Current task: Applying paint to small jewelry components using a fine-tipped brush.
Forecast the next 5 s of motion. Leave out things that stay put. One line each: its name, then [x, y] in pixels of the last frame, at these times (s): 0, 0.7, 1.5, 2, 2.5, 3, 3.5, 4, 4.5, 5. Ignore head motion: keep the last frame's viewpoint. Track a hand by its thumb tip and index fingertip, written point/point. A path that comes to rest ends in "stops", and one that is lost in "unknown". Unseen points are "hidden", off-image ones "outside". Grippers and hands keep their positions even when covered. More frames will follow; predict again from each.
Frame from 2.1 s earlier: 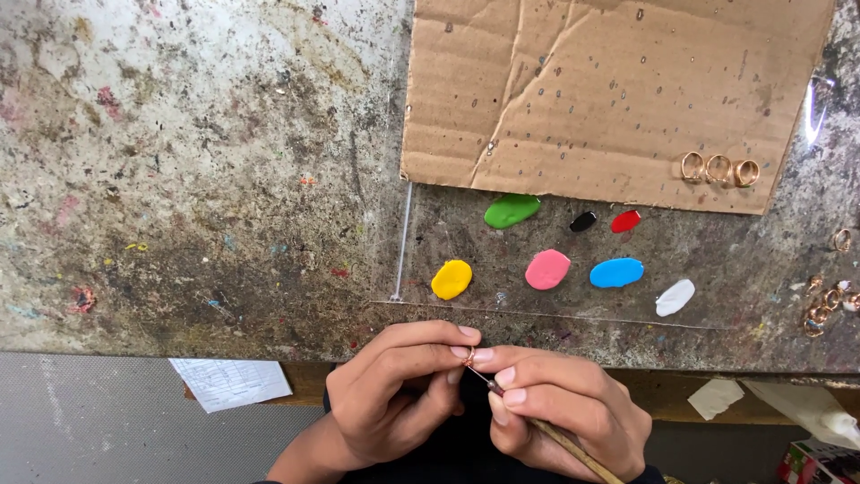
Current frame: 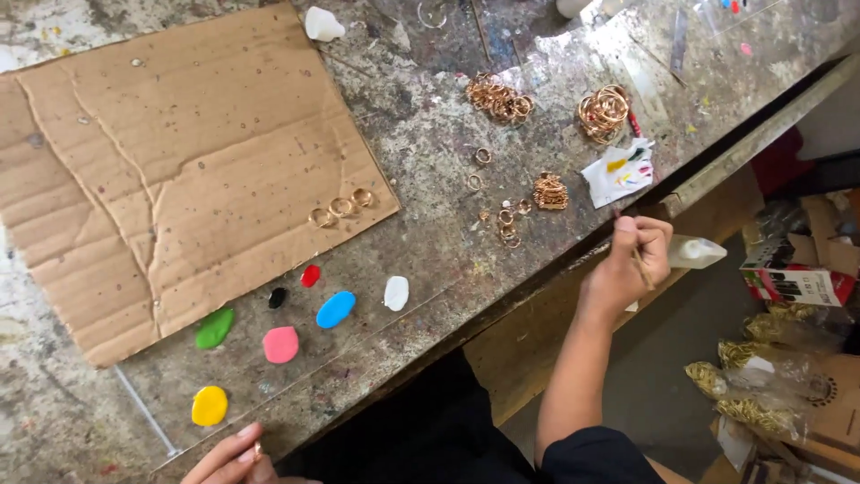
fine-tipped wooden brush: [641, 268] [369, 297] [393, 313] [315, 460] [304, 462] [304, 463] [300, 464] stops
small gold ring: hidden [257, 451] [248, 448] [244, 452] stops
right hand: [629, 221]/[624, 254] [320, 301]/[325, 291] [328, 313]/[338, 307] [257, 460]/[268, 460] [248, 463]/[264, 457] [252, 462]/[267, 458] [249, 464]/[265, 459] stops

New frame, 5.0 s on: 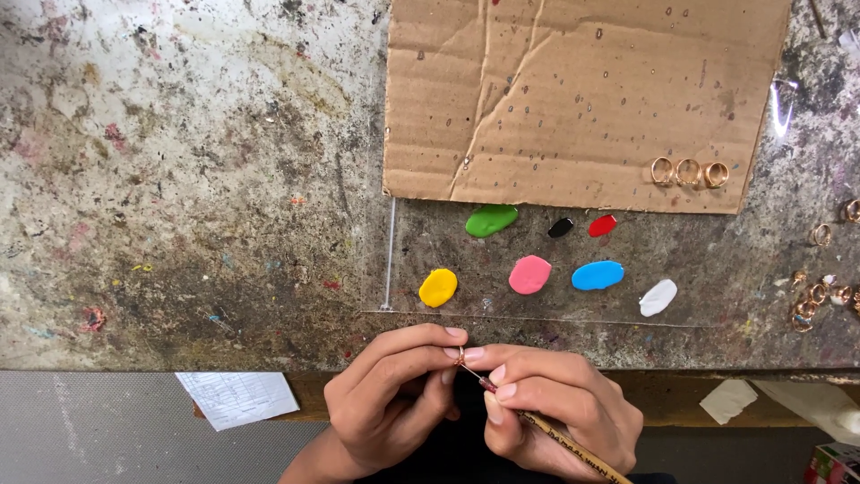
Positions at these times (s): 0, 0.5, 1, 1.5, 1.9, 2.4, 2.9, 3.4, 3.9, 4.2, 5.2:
fine-tipped wooden brush: [552, 430] [552, 429] [551, 437] [547, 425] [551, 436] [563, 453] [569, 458] [561, 459] stops
small gold ring: [461, 356] [461, 356] [461, 360] [466, 381] [476, 400] [486, 412] [487, 425] stops
left hand: [447, 364]/[453, 357] [446, 363]/[454, 356] [446, 369]/[455, 360] [450, 386]/[462, 381] [459, 402]/[470, 393] [471, 418]/[470, 409] [424, 429]/[446, 415] [464, 415]/[467, 414] [464, 419]/[468, 417] [466, 418]/[466, 417] [482, 428]/[471, 424]
right hand: [492, 391]/[504, 392] [493, 392]/[504, 391] [504, 412]/[514, 405] [487, 387]/[498, 387] [485, 390]/[509, 398] [495, 409]/[518, 413] [496, 414]/[523, 426] [495, 420]/[512, 425] [496, 414]/[514, 422] [498, 420]/[515, 425] [500, 422]/[513, 433]

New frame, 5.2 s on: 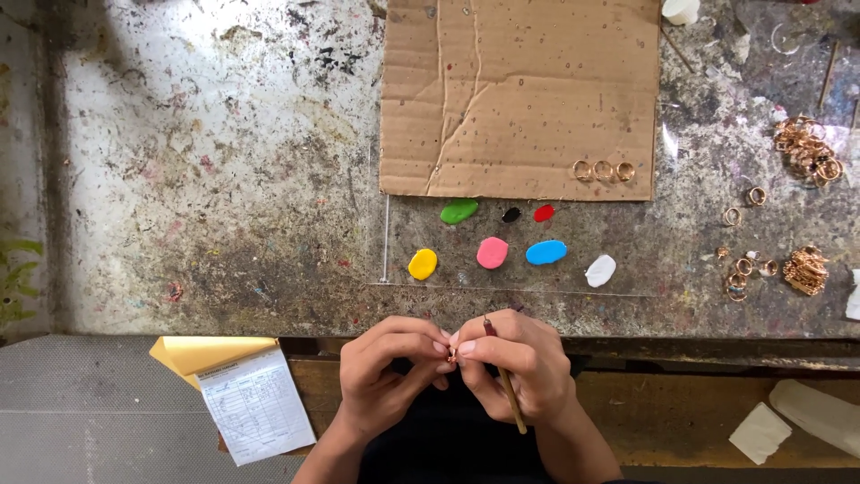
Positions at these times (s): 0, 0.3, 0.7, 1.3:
fine-tipped wooden brush: [503, 371] [514, 396] [614, 405] [617, 379]
small gold ring: [451, 354] [454, 375] hidden hidden
left hand: [450, 360]/[440, 353] [440, 369]/[445, 364] [519, 236]/[515, 256] [562, 145]/[560, 166]
right hand: [462, 352]/[467, 350] [478, 386]/[475, 380] [572, 363]/[597, 371] [580, 352]/[593, 351]

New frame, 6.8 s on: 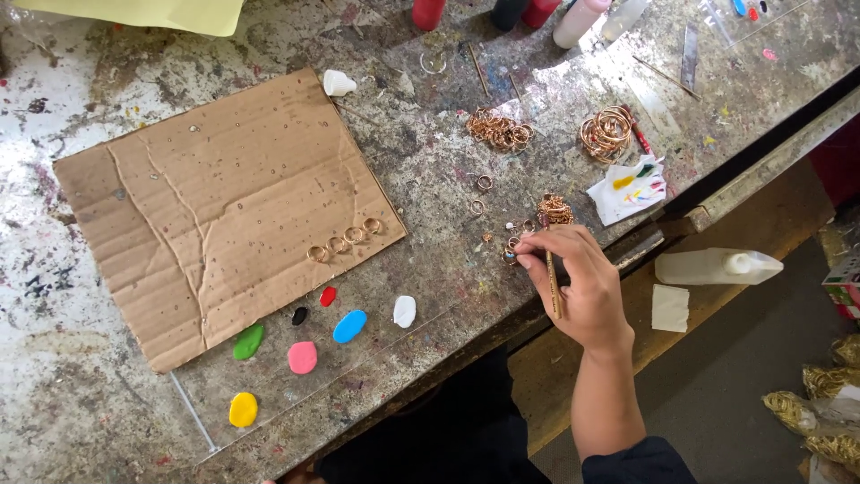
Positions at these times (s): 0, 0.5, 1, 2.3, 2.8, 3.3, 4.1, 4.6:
fine-tipped wooden brush: [551, 272] [543, 270] [518, 333] [378, 447] [394, 406] stops
gold ring with blue ornament: [512, 247] [508, 252] [467, 342] [317, 459] [320, 456] stops
right hand: [519, 260]/[527, 238] [509, 261]/[515, 241] [478, 339]/[478, 329] [345, 451]/[330, 440] [366, 425]/[363, 406] [366, 420]/[369, 408] stops

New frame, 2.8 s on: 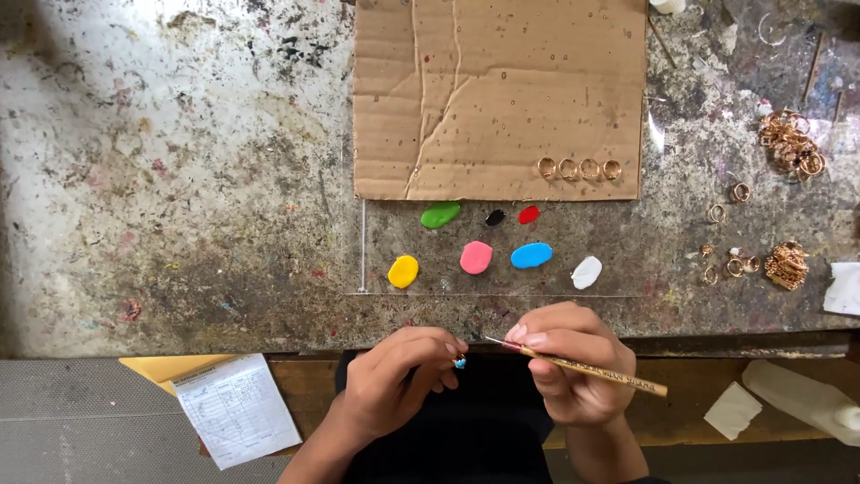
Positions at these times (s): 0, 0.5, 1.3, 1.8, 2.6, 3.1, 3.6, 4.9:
left hand: [435, 357]/[450, 357] [437, 353]/[450, 352] [446, 355]/[454, 350] [448, 357]/[453, 349] [454, 359]/[454, 350] [454, 359]/[457, 349] [451, 358]/[457, 349] [445, 360]/[455, 351]

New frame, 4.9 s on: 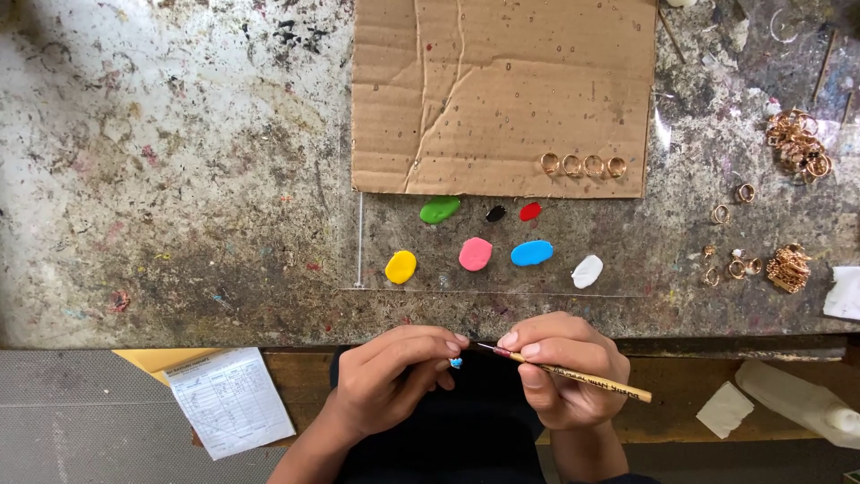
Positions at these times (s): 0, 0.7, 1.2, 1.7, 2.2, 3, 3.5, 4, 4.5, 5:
fine-tipped wooden brush: [564, 371] [565, 371] [566, 369] [561, 371] [560, 369] [558, 371] [558, 369] [555, 326] [589, 305] [539, 391]
gold ring with blue ornament: [456, 360] [456, 361] [460, 357] [461, 357] [461, 357] [460, 358] [462, 356] [461, 357] [457, 347] [458, 338]
right hand: [528, 365]/[532, 353] [527, 366]/[531, 353] [530, 358]/[536, 352] [524, 357]/[531, 355] [524, 357]/[531, 355] [523, 357]/[530, 355] [523, 359]/[530, 354] [521, 300]/[530, 300] [554, 283]/[563, 285] [488, 368]/[498, 375]

